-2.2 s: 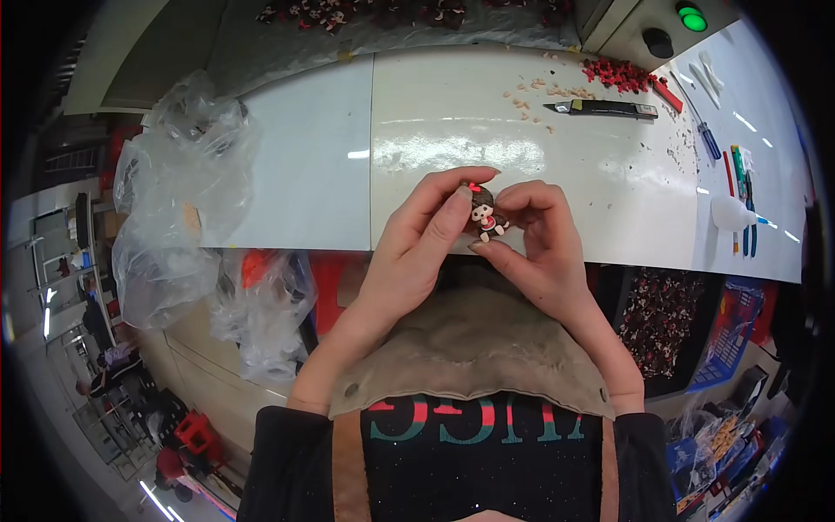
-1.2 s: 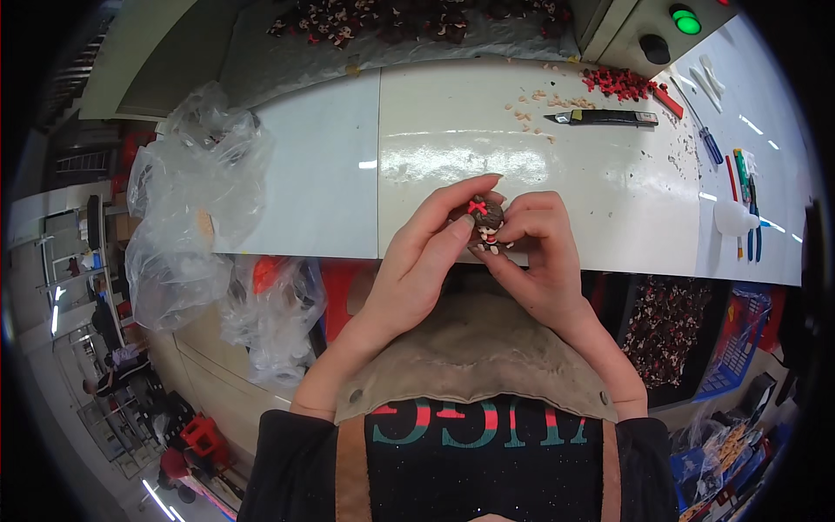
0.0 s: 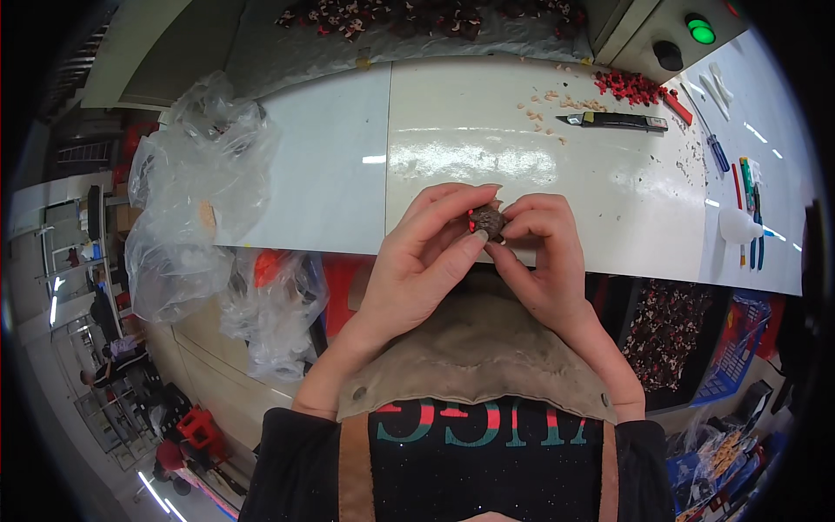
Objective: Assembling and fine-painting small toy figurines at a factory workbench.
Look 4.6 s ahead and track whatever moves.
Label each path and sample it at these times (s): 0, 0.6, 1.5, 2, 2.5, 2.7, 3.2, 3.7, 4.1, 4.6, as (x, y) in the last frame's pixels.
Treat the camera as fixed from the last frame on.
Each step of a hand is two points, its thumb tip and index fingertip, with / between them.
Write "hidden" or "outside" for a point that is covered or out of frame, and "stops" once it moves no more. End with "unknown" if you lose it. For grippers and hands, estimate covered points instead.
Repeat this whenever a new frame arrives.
small brown monkey figurine with red bow: (487, 223) (482, 221) (484, 230) (494, 237) (487, 238) (490, 238) (488, 238) (452, 242) (485, 244) (479, 249)
white glue bottle with blue tip: (738, 227) (738, 227) (738, 227) (738, 227) (738, 227) (738, 227) (738, 227) (738, 227) (738, 230) (704, 262)
left hand: (476, 243)/(492, 193) (455, 210)/(475, 185) (475, 226)/(499, 199) (469, 218)/(517, 223) (465, 223)/(509, 219) (468, 222)/(508, 220) (475, 227)/(507, 217) (423, 225)/(482, 217) (455, 230)/(510, 227) (463, 256)/(501, 224)
right hand: (496, 247)/(510, 226) (490, 255)/(514, 225) (487, 256)/(512, 223) (504, 249)/(498, 206) (498, 251)/(486, 205) (496, 250)/(487, 209) (491, 255)/(490, 208) (772, 272)/(782, 269) (732, 221)/(739, 217) (677, 270)/(702, 242)

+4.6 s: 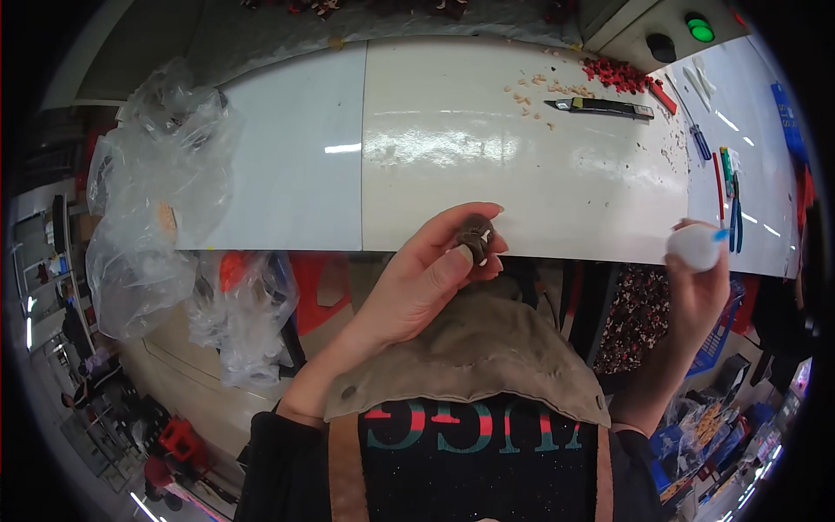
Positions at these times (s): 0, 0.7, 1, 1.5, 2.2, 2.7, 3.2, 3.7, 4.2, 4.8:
small brown monkey figurine with red bow: (475, 239) (485, 254) (483, 254) (484, 251) (485, 250) (485, 247) (484, 246) (479, 247) (453, 231) (487, 210)
white glue bottle with blue tip: (694, 247) (590, 287) (587, 285) (587, 287) (586, 286) (598, 288) (591, 281) (586, 282) (722, 207) (724, 190)
left hand: (464, 249)/(493, 211) (490, 280)/(497, 224) (488, 281)/(496, 223) (492, 276)/(499, 221) (488, 272)/(500, 220) (484, 266)/(501, 215) (480, 266)/(500, 214) (479, 265)/(495, 215) (445, 235)/(467, 195) (464, 201)/(501, 186)
right hand: (669, 255)/(692, 227) (564, 319)/(606, 278) (561, 316)/(608, 278) (564, 317)/(618, 285) (564, 315)/(618, 284) (569, 317)/(619, 281) (566, 309)/(615, 278) (562, 311)/(610, 275) (711, 211)/(718, 195) (720, 205)/(740, 201)

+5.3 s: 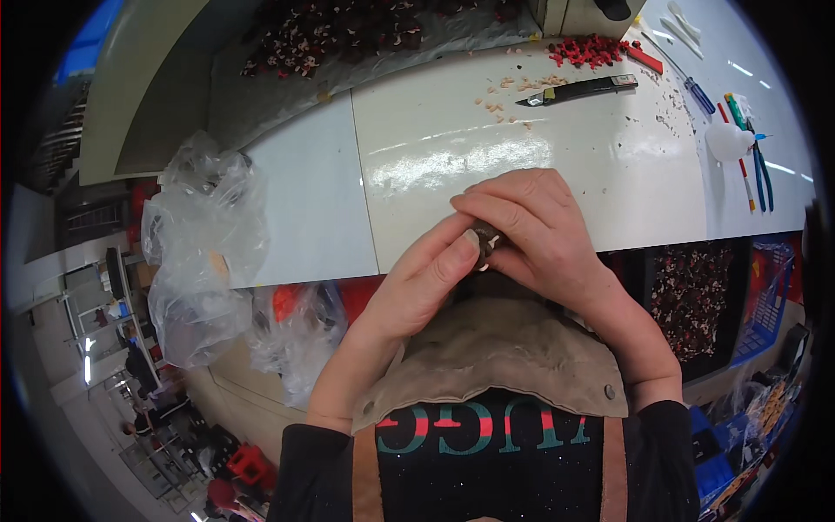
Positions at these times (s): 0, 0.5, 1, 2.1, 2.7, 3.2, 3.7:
small brown monkey figurine with red bow: (484, 243) (468, 231) (481, 219) (494, 213) (495, 212) (500, 209) (502, 209)
left hand: (466, 234)/(498, 204) (447, 216)/(487, 202) (467, 197)/(502, 205) (479, 179)/(507, 192) unknown
right hand: (492, 246)/(468, 199) (475, 244)/(464, 193) (489, 242)/(490, 192) (486, 232)/(496, 192) (486, 231)/(498, 191) stops

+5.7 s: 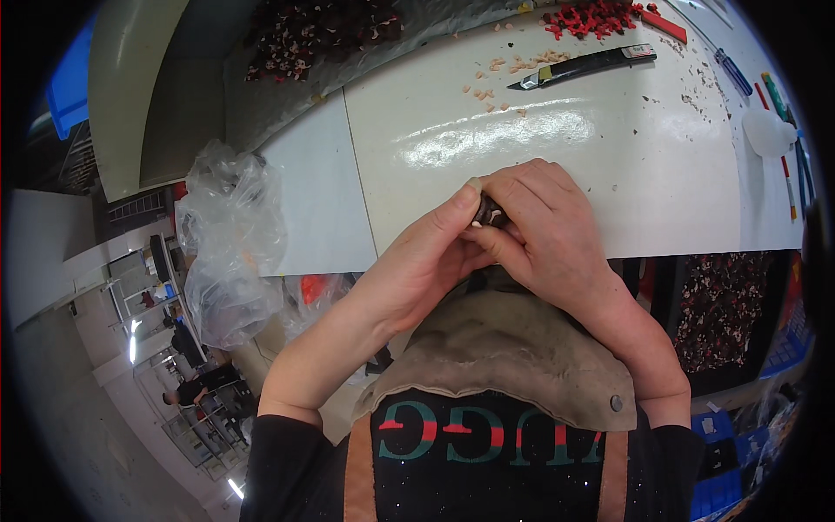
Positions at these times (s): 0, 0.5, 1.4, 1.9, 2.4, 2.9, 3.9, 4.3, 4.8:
small brown monkey figurine with red bow: (489, 211) hidden hidden hidden hidden hidden (501, 211) (501, 212) (491, 235)
left hand: (462, 179)/(509, 200) (482, 187)/(531, 202) (509, 173)/(558, 202) (508, 175)/(557, 204) (504, 174)/(557, 199) (511, 176)/(562, 201) (475, 182)/(524, 210) (473, 183)/(523, 211) (464, 212)/(507, 219)
right hand: (472, 228)/(489, 193) (501, 218)/(494, 189) unknown

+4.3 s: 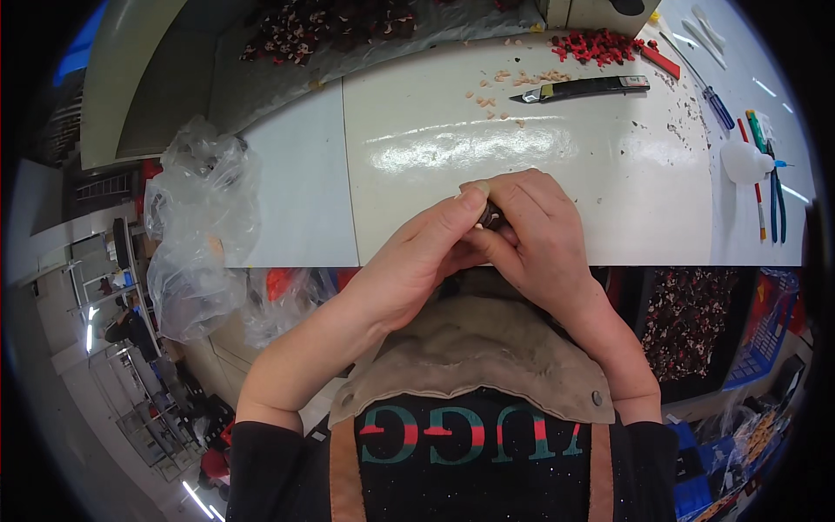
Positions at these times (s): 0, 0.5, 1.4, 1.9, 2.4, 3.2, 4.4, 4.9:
small brown monkey figurine with red bow: (491, 215) (477, 237) (492, 208) (494, 208) (494, 208) (495, 208) (447, 231) (445, 229)
left hand: (468, 182)/(513, 216) (455, 211)/(493, 223) (473, 176)/(510, 195) (472, 177)/(509, 195) (472, 171)/(514, 207) (471, 170)/(516, 209) (475, 257)/(443, 203) (470, 254)/(443, 205)

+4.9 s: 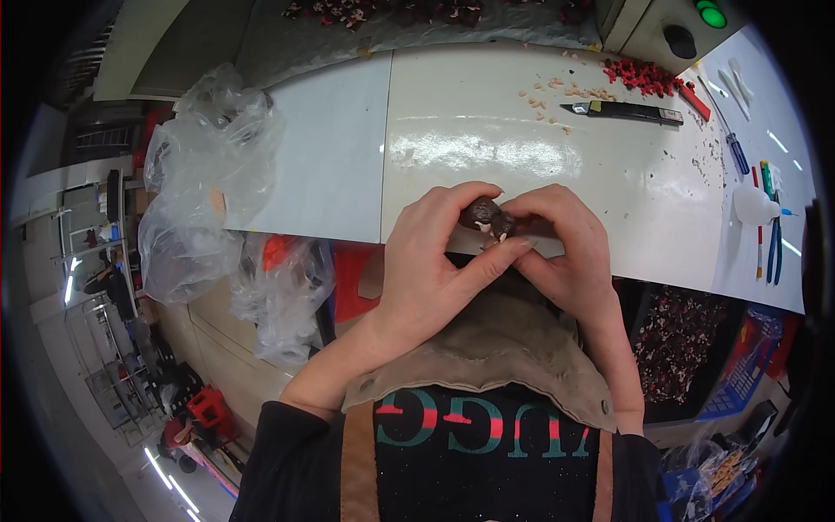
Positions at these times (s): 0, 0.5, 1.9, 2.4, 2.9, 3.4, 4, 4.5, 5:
small brown monkey figurine with red bow: (488, 219) (478, 221) (492, 222) (490, 229) (494, 230) (500, 230) (515, 226) hidden hidden
left hand: (507, 247)/(490, 195) (496, 240)/(484, 198) (458, 204)/(482, 188) (466, 198)/(484, 204) (479, 193)/(490, 212) (479, 187)/(495, 215) (485, 183)/(503, 212) (416, 48)/(425, 41) outside
right hand: (509, 246)/(513, 209) (496, 243)/(504, 205) (485, 261)/(502, 218) (481, 267)/(498, 227) (483, 264)/(510, 224) (484, 261)/(506, 211) (517, 251)/(527, 215) (687, 339)/(703, 333) (642, 345)/(649, 324)

